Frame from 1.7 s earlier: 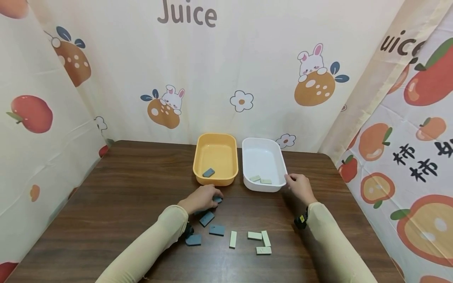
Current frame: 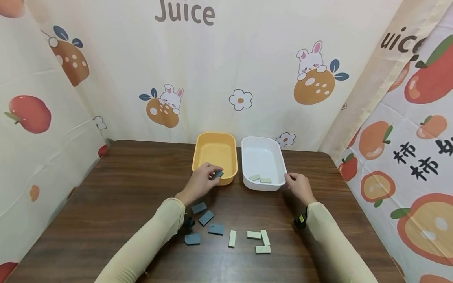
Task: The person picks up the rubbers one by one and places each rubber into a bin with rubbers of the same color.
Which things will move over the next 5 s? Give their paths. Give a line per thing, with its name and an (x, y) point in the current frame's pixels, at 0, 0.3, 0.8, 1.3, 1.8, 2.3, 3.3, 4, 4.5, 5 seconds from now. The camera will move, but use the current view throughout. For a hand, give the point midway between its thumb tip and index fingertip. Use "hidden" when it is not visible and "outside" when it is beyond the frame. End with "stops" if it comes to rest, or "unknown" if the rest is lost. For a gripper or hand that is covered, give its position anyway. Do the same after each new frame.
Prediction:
left hand: (221, 175) (218, 172) (216, 167) (217, 170) (219, 174) (218, 175) (211, 163) (204, 157) (198, 157) (194, 161)

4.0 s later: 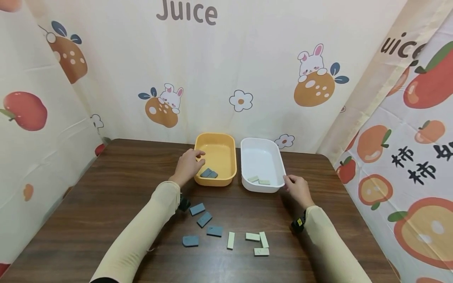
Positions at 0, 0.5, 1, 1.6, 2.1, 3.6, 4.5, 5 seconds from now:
left hand: (204, 158) (197, 158) (193, 161) stops
right hand: (285, 179) (285, 179) (285, 180) (291, 182) (274, 189) (248, 237) stops

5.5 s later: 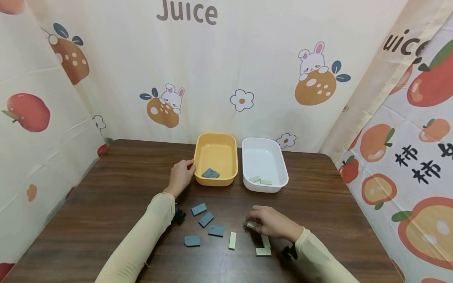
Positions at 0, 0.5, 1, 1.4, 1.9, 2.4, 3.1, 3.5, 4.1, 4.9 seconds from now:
pale green rubber: (252, 226) (256, 212) (259, 194) (265, 183) (270, 175) (270, 172) (265, 174) stops
right hand: (251, 228) (255, 213) (259, 196) (265, 185) (269, 176) (269, 174) (266, 175) (265, 175) (265, 175) (267, 167)

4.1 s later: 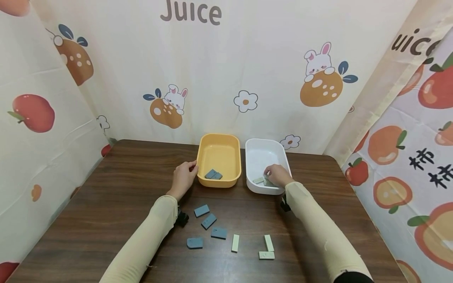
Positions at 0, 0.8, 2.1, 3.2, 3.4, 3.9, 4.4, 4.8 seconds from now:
left hand: (197, 164) (197, 164) (197, 164) (202, 172) (206, 181) (207, 202) (207, 211) (207, 211)
right hand: (268, 177) (270, 169) (292, 176) (292, 180) stops

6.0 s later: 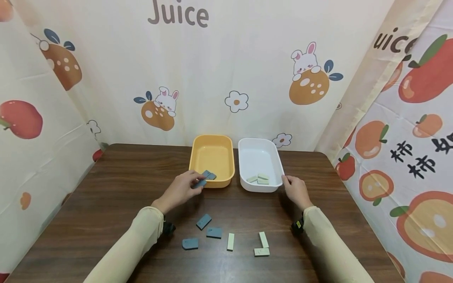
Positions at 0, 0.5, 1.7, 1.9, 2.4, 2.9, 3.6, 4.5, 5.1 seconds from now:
blue rubber: (200, 183) (200, 171) (219, 172) (221, 174) (220, 176) stops
left hand: (203, 184) (203, 169) (222, 174) (224, 175) (224, 176) (215, 168) (206, 167) (192, 166) (190, 167)

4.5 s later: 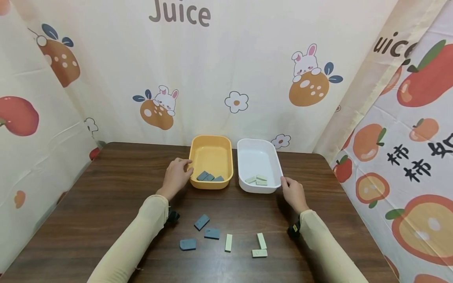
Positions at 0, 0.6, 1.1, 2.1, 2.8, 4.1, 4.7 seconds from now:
right hand: (283, 178) (283, 179) (282, 180) (248, 203) (232, 230) (229, 250) (228, 246)

